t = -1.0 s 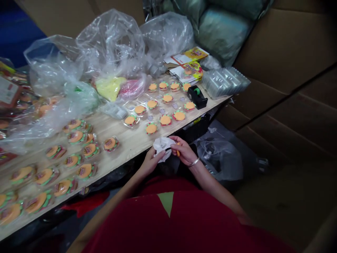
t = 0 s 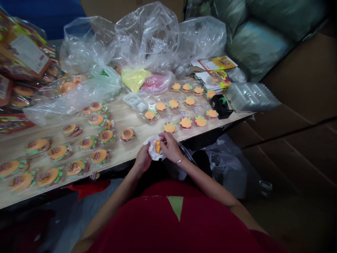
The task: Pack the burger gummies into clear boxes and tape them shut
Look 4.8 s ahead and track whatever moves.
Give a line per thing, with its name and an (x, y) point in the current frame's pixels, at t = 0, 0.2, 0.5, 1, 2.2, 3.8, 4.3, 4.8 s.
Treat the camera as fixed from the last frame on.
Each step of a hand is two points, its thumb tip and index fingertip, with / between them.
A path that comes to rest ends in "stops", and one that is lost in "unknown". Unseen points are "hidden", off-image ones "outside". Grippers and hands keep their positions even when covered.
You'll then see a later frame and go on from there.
crumpled white tissue: (154, 149) (152, 149) (153, 146) (158, 158) hidden (150, 104) hidden hidden
left hand: (151, 142)/(156, 140) (149, 145)/(157, 140) (152, 146)/(153, 135) (158, 149)/(156, 150) (137, 134)/(144, 132) unknown
right hand: (162, 143)/(158, 138) (158, 145)/(154, 139) (166, 145)/(164, 139) (157, 153)/(156, 150) (133, 145)/(132, 147) (137, 102)/(138, 104) (177, 61)/(179, 61) (192, 92)/(195, 99)

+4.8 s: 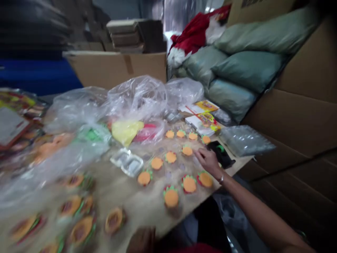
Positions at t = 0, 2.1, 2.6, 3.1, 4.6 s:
burger gummy in a clear box: (144, 178) (144, 178) (144, 178) (144, 178) (146, 202)

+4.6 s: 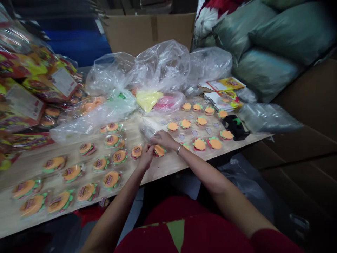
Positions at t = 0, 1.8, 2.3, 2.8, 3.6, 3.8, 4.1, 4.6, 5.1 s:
burger gummy in a clear box: (160, 150) hidden hidden (168, 172) (173, 197) (175, 195) (174, 200) (183, 209) (181, 199)

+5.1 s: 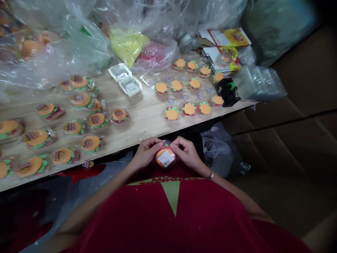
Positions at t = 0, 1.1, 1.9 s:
burger gummy in a clear box: (165, 157) (173, 160) (178, 162)
left hand: (166, 144)/(166, 146) (168, 150)/(168, 149) (169, 153)/(172, 150)
right hand: (170, 143)/(173, 148) (178, 147)/(179, 151) (179, 148)/(180, 152)

